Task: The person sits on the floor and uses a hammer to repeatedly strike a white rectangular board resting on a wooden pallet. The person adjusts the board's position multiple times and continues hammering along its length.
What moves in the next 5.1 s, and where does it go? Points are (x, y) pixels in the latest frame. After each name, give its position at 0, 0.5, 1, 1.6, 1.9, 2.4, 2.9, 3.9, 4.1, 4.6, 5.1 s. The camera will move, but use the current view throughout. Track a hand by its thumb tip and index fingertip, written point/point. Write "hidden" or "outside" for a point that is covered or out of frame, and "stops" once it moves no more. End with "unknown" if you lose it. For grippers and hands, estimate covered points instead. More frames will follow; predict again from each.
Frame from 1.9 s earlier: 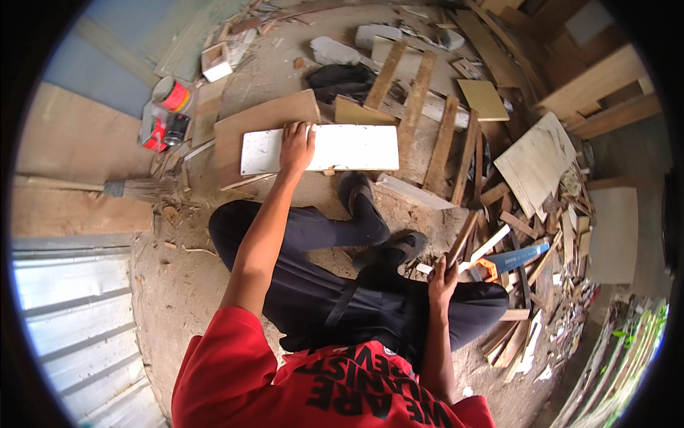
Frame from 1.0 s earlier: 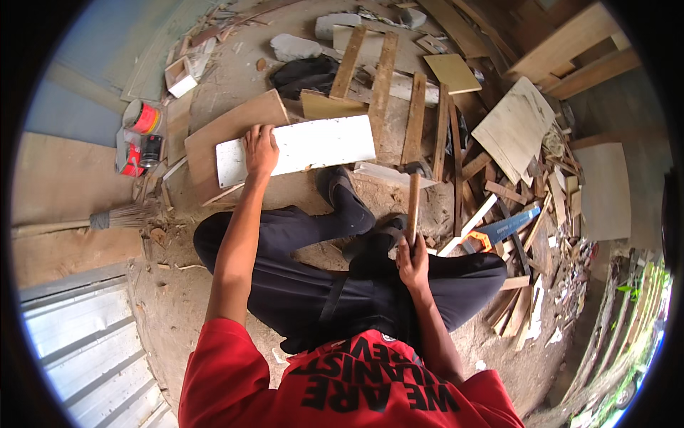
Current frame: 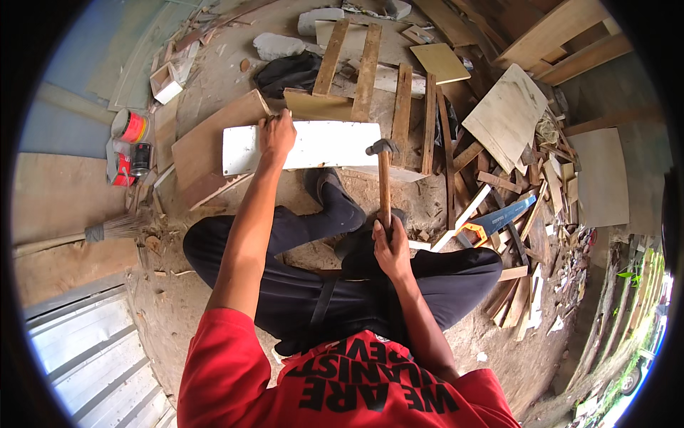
white rectangular board: (302, 146) (305, 144) (302, 145) (306, 147) (310, 141) (326, 139) stops
claw hammer with wooden handle: (385, 187) (378, 158) (374, 164) (377, 174) (398, 194) (406, 202) (400, 155) (386, 167) (386, 167) (392, 160) (407, 142)
left hand: (289, 118)/(287, 119) (288, 119)/(286, 118) (287, 120)/(286, 117) (293, 118)/(292, 117) (299, 108)/(296, 109) (311, 106)/(306, 103) stops
right hand: (377, 223)/(379, 219) (371, 192)/(375, 189) (370, 194)/(374, 194) (373, 208)/(377, 203) (387, 227)/(389, 224) (394, 235)/(395, 232) (390, 190)/(392, 192) (387, 193)/(386, 202) (388, 193)/(385, 204) (396, 184)/(392, 197) (404, 161)/(393, 176)

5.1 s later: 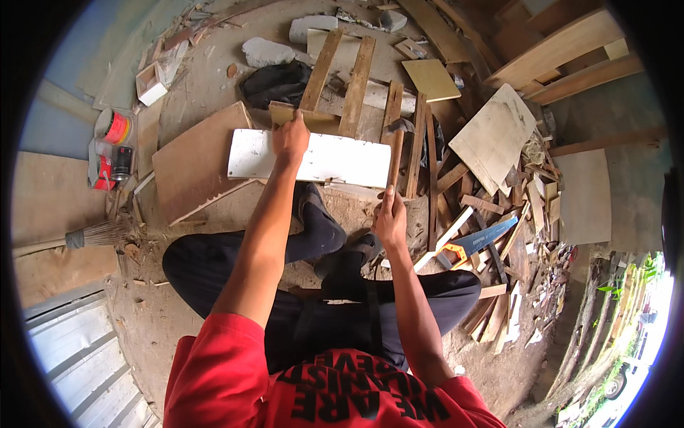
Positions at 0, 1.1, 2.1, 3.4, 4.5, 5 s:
claw hammer with wooden handle: (393, 167) (396, 161) (381, 174) (376, 172) (363, 184) (389, 216)
right hand: (389, 187)/(377, 201) (394, 184)/(381, 200) (382, 194)/(376, 211) (375, 196)/(371, 211) (361, 210)/(358, 224) (379, 239)/(374, 250)

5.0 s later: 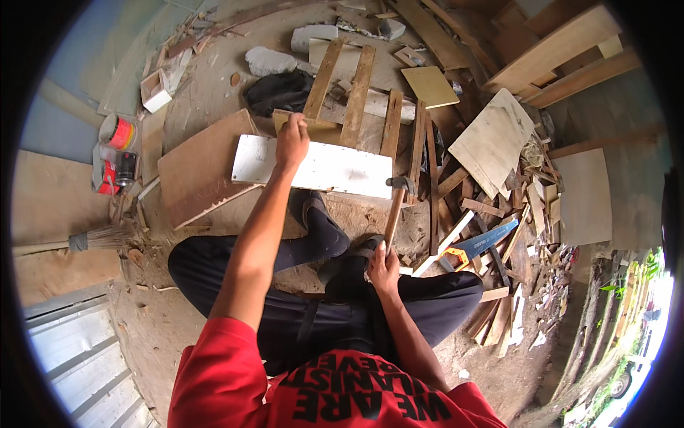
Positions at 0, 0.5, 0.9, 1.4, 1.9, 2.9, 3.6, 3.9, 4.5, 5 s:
white rectangular board: (313, 166) (314, 162) (328, 118) (359, 158) (328, 183) (330, 182) (329, 170) (274, 134) (280, 156) (276, 163)
claw hammer with wooden handle: (392, 220) (406, 223) (408, 241) (395, 248) (376, 255) (392, 257) (388, 229) (400, 247) (405, 247) (385, 241)
left hand: (301, 126)/(303, 120) (290, 176)/(301, 147) (297, 134)/(290, 118) (301, 178)/(294, 163) (280, 195)/(275, 182) (281, 206)/(265, 188) (314, 184)/(311, 182) (260, 148)/(252, 149) (263, 179)/(263, 160) (277, 193)/(269, 168)
right hand: (382, 242)/(378, 254) (389, 238)/(381, 250) (399, 270)/(385, 268) (410, 278)/(398, 293) (401, 286)/(380, 287) (419, 288)/(397, 286) (378, 278)/(369, 263) (392, 282)/(388, 269) (393, 277)/(390, 274) (377, 274)/(376, 266)

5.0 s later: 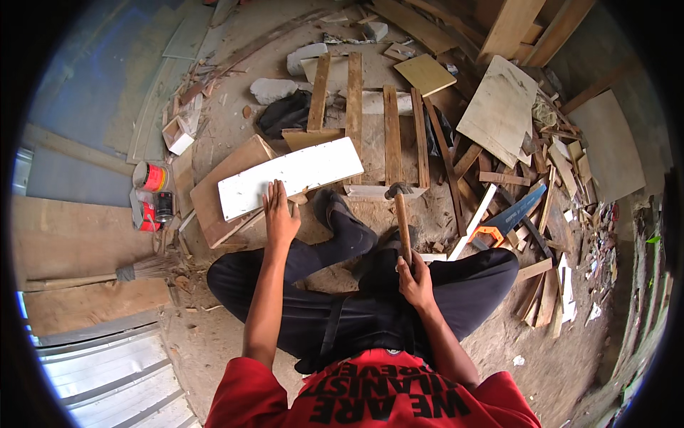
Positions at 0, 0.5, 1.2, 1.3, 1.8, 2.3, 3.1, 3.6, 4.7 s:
white rectangular board: (291, 175) (291, 174) (291, 174) (291, 174) (291, 174) (291, 175) (294, 178) (312, 173) (332, 191)
claw hammer with wooden handle: (403, 227) (393, 230) (431, 230) (440, 231) (438, 226) (433, 220) (435, 225) (398, 242) (392, 246)
left hand: (297, 201)/(284, 181) (385, 193)/(382, 187) (429, 164)/(425, 167) (434, 147)/(429, 151) (406, 173)/(406, 173) (295, 201)/(279, 178) (280, 198)/(271, 167) (294, 181)/(275, 176) (305, 204)/(286, 197)
right hand: (400, 259)/(400, 253) (394, 265)/(399, 252) (422, 251)/(422, 252) (428, 249)/(427, 251) (429, 243)/(427, 246) (424, 243)/(423, 246) (426, 245)/(424, 248) (407, 272)/(398, 272) (409, 275)/(392, 273)

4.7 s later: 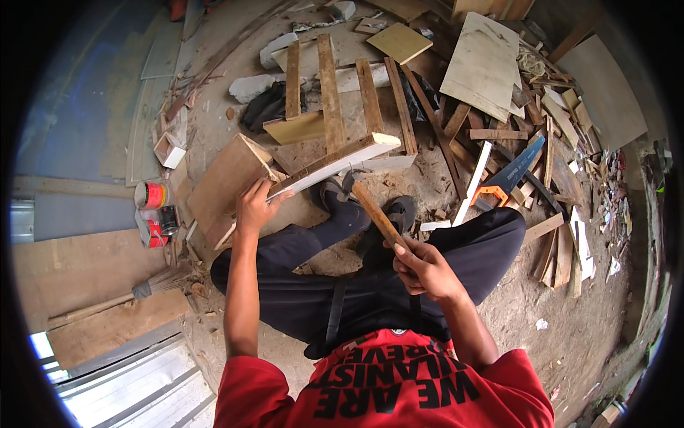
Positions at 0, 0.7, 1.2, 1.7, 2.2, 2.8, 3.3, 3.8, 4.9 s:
white rectangular board: (316, 173) (321, 145) (280, 146) (293, 159) stops
claw hammer with wooden handle: (379, 218) (388, 187) (412, 191) (409, 193) (394, 198) (415, 186) (437, 192) (451, 196) (446, 179)
left hand: (291, 191)/(271, 188) (313, 171)/(305, 172) (269, 164)/(263, 151) (289, 188)/(274, 166) (380, 158)/(374, 157) (407, 143)/(402, 148) (433, 147)/(423, 153) (433, 130)/(429, 138) (296, 187)/(271, 158)
right hand: (400, 245)/(385, 246) (384, 235)/(380, 220) (410, 224)/(408, 221) (408, 224)/(408, 217) (399, 233)/(406, 218) (415, 222)/(421, 210) (433, 220)/(441, 213) (443, 215)/(443, 215) (427, 206)/(429, 212)

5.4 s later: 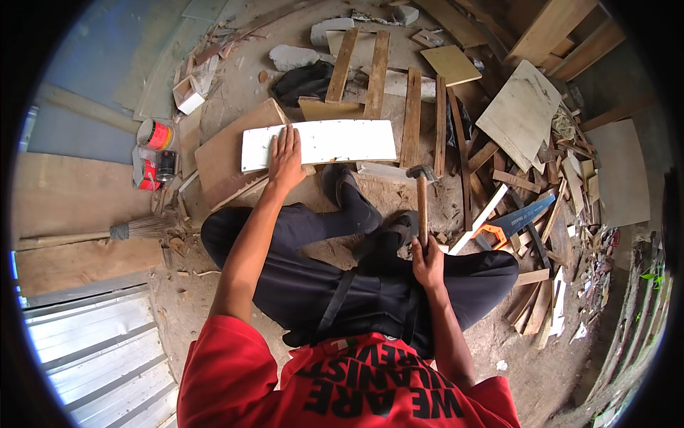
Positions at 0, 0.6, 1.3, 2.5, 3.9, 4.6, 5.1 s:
white rectangular board: (320, 142) (321, 131) (354, 149) (355, 98) (326, 141) stops
claw hammer with wooden handle: (422, 210) (412, 207) (405, 208) (408, 173) (412, 210) (451, 222) (445, 218)
left hand: (301, 166)/(295, 130) (307, 145)/(299, 126) (315, 156)/(307, 144) (328, 141)/(316, 140) (419, 196)/(413, 197) (464, 109)/(451, 114) (411, 152)/(411, 154)
right hand: (414, 239)/(419, 246) (404, 236)/(409, 243) (417, 238)/(403, 249) (395, 216)/(386, 220) (405, 235)/(409, 239) (436, 233)/(431, 242) (433, 228)/(429, 240)

